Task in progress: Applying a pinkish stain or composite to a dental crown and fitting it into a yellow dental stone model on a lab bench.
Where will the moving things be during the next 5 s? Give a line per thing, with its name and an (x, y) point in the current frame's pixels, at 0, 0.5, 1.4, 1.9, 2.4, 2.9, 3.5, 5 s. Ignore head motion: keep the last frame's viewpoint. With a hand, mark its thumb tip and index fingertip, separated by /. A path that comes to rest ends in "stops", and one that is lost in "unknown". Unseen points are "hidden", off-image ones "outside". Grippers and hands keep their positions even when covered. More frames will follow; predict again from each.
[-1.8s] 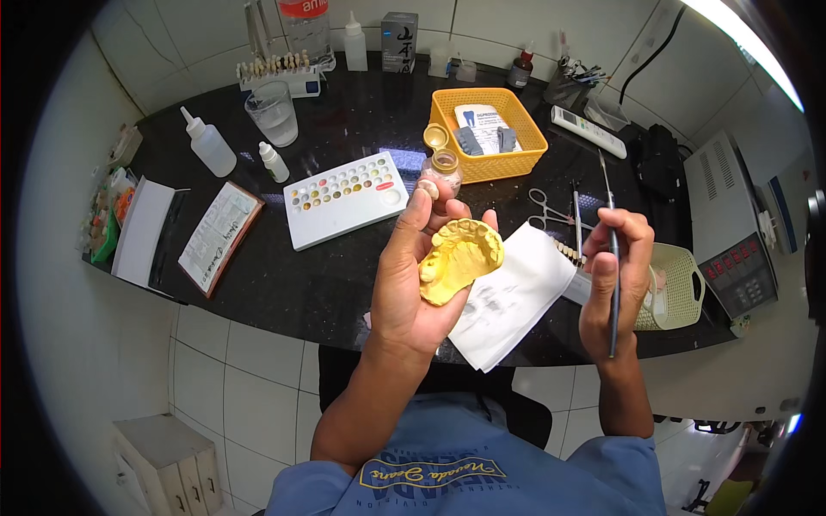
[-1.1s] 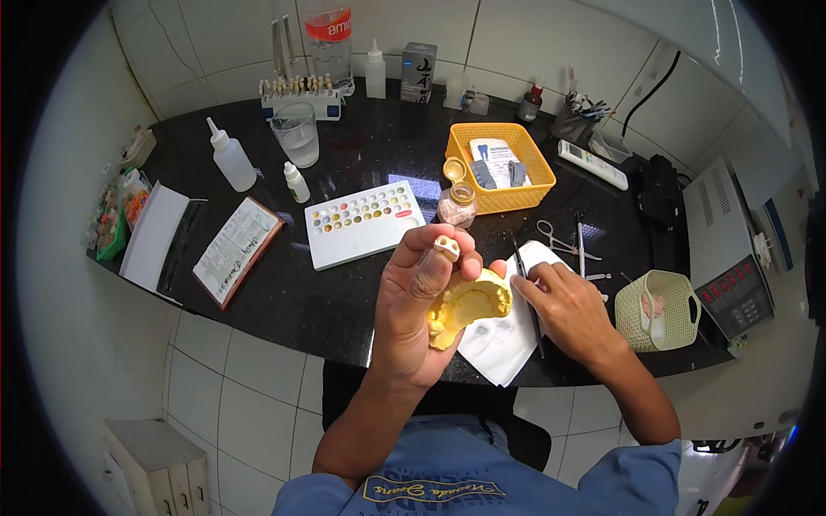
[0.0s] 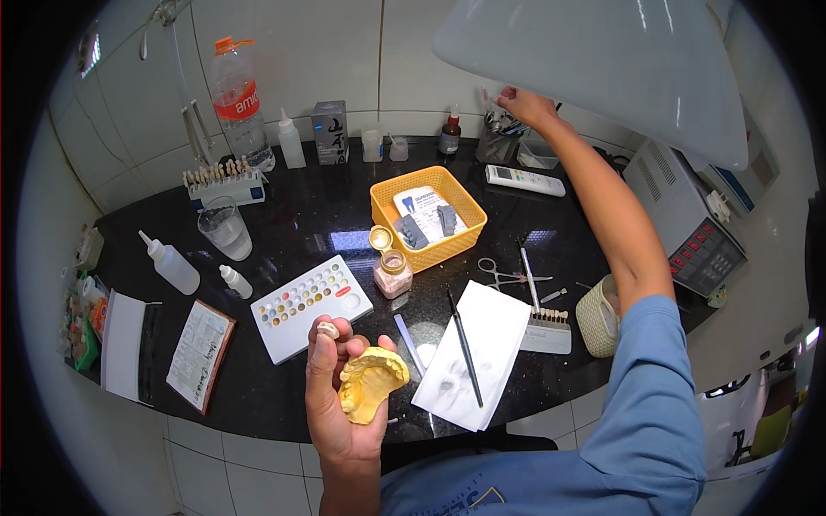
yellow dental stone model: (372, 383) (345, 365) (419, 383) (450, 365) (435, 375) (429, 383) (469, 364) (448, 406)
tooth-colored dental crown: (328, 330) (304, 308) (376, 321) (409, 302) (390, 315) (388, 329) (397, 373) (414, 420)
red toothbrush: (490, 108) (505, 82) (458, 404) (510, 387) (522, 295) (510, 316) stops
left hand: (316, 340)/(322, 320) (294, 317)/(303, 304) (364, 333)/(373, 313) (403, 317)/(403, 294) (380, 326)/(384, 311) (380, 344)/(381, 320) (397, 383)/(387, 366) (398, 421)/(405, 407)
right hand: (500, 97)/(509, 96) (510, 51)/(520, 56) (470, 402)/(475, 392) (508, 387)/(516, 378) (516, 296)/(512, 282) (456, 386)/(460, 346) (485, 344)/(472, 332) (462, 468)/(447, 363)

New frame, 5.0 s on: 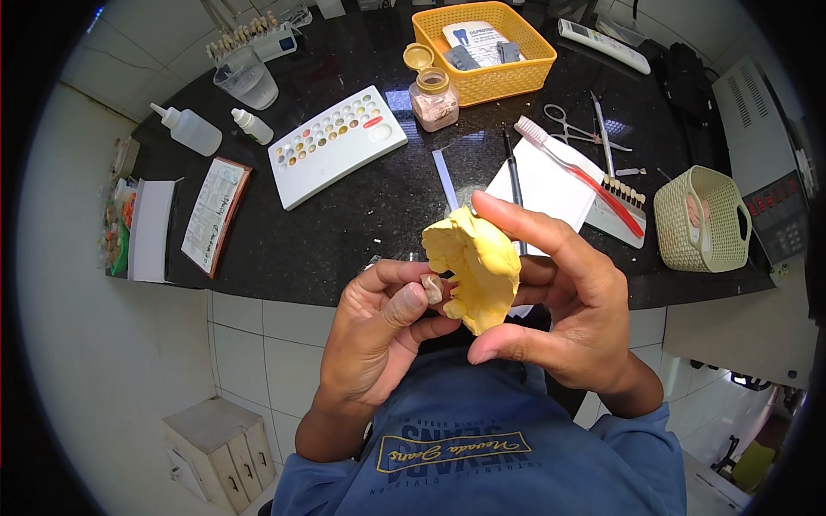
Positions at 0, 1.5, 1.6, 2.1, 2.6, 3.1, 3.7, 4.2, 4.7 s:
yellow dental stone model: (475, 270) (468, 285) (468, 287) (476, 281) (482, 284) (501, 273) (520, 264) (516, 255) (508, 256)
tooth-colored dental crown: (432, 288) (434, 294) (434, 296) (448, 288) (454, 289) (471, 278) (492, 268) (486, 262) (479, 266)
left hand: (409, 286)/(423, 268) (417, 288)/(417, 269) (417, 288)/(418, 270) (428, 285)/(425, 264) (437, 285)/(437, 264) (453, 274)/(451, 256) (482, 266)/(474, 250) (478, 260)/(472, 248) (471, 264)/(465, 257)
right hand: (477, 371)/(483, 205) (465, 382)/(485, 219) (466, 382)/(487, 220) (471, 380)/(493, 219) (474, 382)/(500, 221) (504, 326)/(517, 218) (525, 312)/(540, 211) (523, 299)/(536, 207) (517, 299)/(525, 206)

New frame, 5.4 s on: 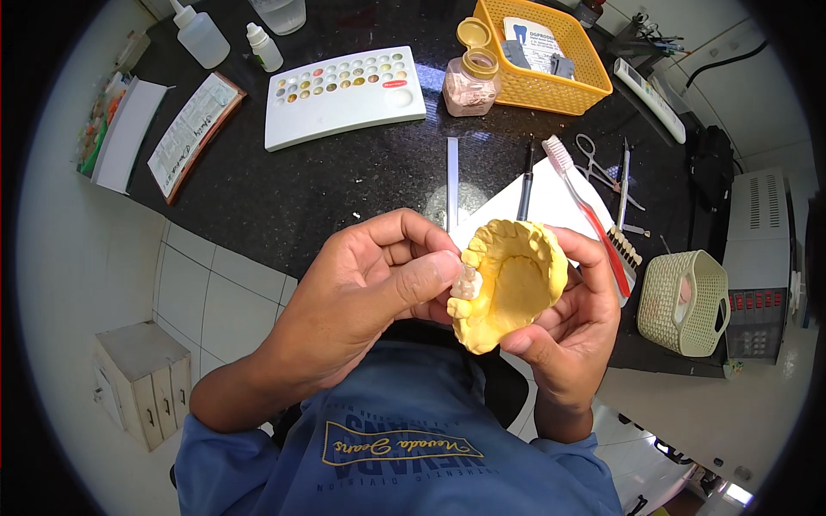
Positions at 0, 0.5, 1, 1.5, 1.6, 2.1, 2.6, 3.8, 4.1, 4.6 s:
yellow dental stone model: (508, 284) (505, 292) (503, 291) (506, 295) (507, 295) (507, 304) (512, 321) (526, 278) (508, 267) (516, 272)
tooth-colored dental crown: (466, 281) (468, 275) (470, 284) (471, 293) (471, 293) (470, 288) (475, 295) (493, 251) (481, 258) (500, 294)
left hand: (452, 262)/(450, 253) (453, 276)/(454, 254) (462, 282)/(460, 271) (461, 282)/(463, 279) (462, 282)/(463, 278) (463, 289)/(459, 275) (462, 305)/(460, 281) (483, 250)/(503, 272) (487, 267)/(499, 246) (488, 291)/(506, 237)
right hand: (501, 340)/(546, 227) (471, 346)/(555, 246) (475, 355)/(548, 235) (481, 368)/(551, 234) (481, 369)/(552, 234) (476, 360)/(555, 256) (476, 365)/(567, 283) (494, 316)/(571, 248) (506, 325)/(567, 257) (543, 303)/(552, 247)

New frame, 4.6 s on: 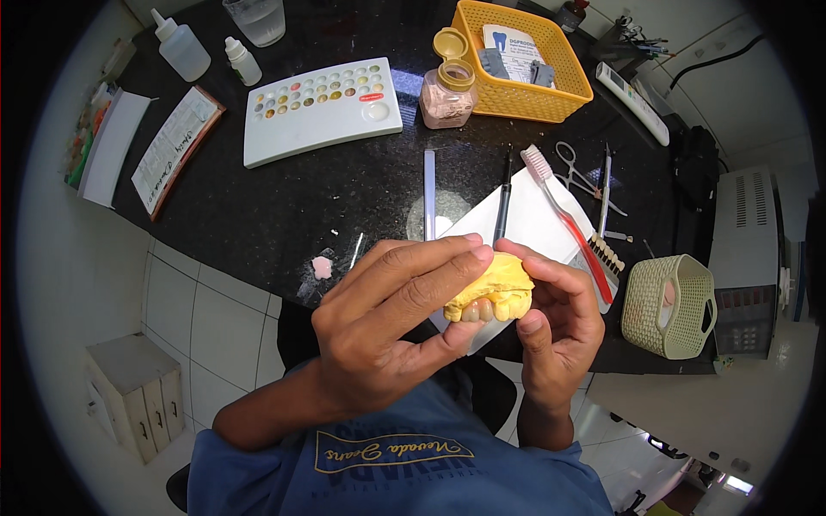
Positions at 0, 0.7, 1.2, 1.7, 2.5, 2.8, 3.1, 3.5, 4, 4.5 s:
yellow dental stone model: (493, 286) (476, 280) (492, 259) (524, 238) (502, 220) (497, 223) (502, 231) (505, 237) (507, 242) (511, 246)
tooth-colored dental crown: (478, 310) (455, 281) (478, 241) (505, 233) (540, 259) (544, 269) (550, 271) (550, 264) (550, 273) (557, 290)
left hand: (467, 306)/(482, 254) (452, 295)/(456, 244) (307, 229)/(328, 195) (436, 218)/(478, 225) (504, 286)/(471, 163) (510, 310)/(452, 164) (517, 321)/(453, 169) (522, 305)/(468, 192) (523, 316)/(464, 191) (531, 336)/(453, 180)
right hand: (521, 317)/(530, 260) (504, 319)/(521, 259) (538, 271)/(534, 233) (571, 223)/(549, 190) (606, 268)/(612, 252) (557, 285)/(581, 256) (558, 289)/(574, 265) (576, 280)/(575, 256) (575, 289)/(573, 266) (569, 305)/(577, 279)

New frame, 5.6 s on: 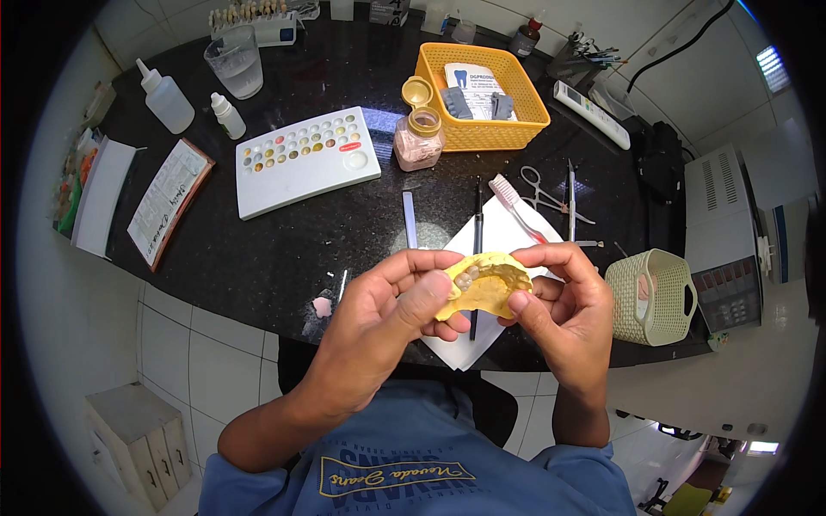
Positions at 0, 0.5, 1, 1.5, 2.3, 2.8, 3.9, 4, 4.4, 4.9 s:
yellow dental stone model: (483, 285) (484, 306) (495, 317) (502, 321) (486, 286) (487, 285) (474, 291) (473, 291) stops
tooth-colored dental crown: (466, 277) (478, 324) (478, 342) (475, 349) (469, 292) (512, 310) (510, 314) (510, 316) (501, 310) (497, 308)
left hand: (441, 275)/(460, 270) (477, 333)/(473, 279) (487, 353)/(482, 297) (483, 357)/(477, 307) (431, 269)/(464, 272) (480, 315)/(482, 248) (490, 344)/(440, 244) (489, 344)/(439, 242) (479, 327)/(446, 242) (466, 323)/(448, 241)
right hand: (512, 295)/(517, 260) (504, 323)/(527, 292) (507, 328)/(536, 308) (513, 333)/(542, 321) (527, 262)/(516, 232) (538, 276)/(543, 239) (514, 324)/(527, 295) (513, 326)/(527, 296) (535, 317)/(544, 285) (513, 332)/(521, 301)

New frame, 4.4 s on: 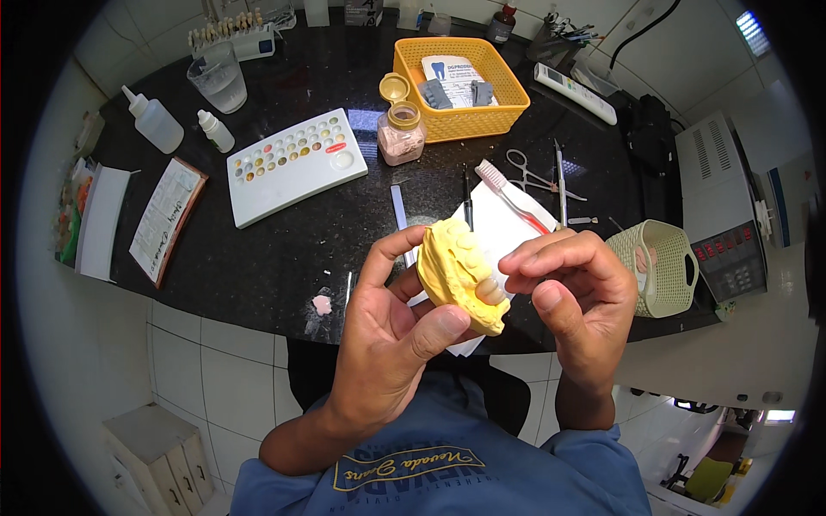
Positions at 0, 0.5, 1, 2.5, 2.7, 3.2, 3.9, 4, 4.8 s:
yellow dental stone model: (460, 273) (457, 271) (455, 270) (472, 290) (482, 277) (483, 293) (463, 295) (460, 292) (451, 265)
tooth-colored dental crown: (490, 292) (485, 290) (487, 293) (467, 300) (462, 288) (482, 311) (463, 310) (459, 305) (421, 249)
left hand: (468, 309)/(433, 231) (455, 306)/(435, 230) (458, 313)/(429, 228) (430, 280)/(465, 273) (446, 287)/(460, 274) (475, 325)/(467, 265) (465, 324)/(458, 272) (462, 320)/(452, 270) (409, 259)/(406, 232)
right hand: (525, 296)/(531, 263) (505, 312)/(508, 280) (501, 314)/(504, 283) (485, 284)/(481, 235) (493, 281)/(498, 247) (494, 314)/(520, 272) (491, 345)/(496, 265) (485, 340)/(490, 263) (474, 279)/(468, 244)

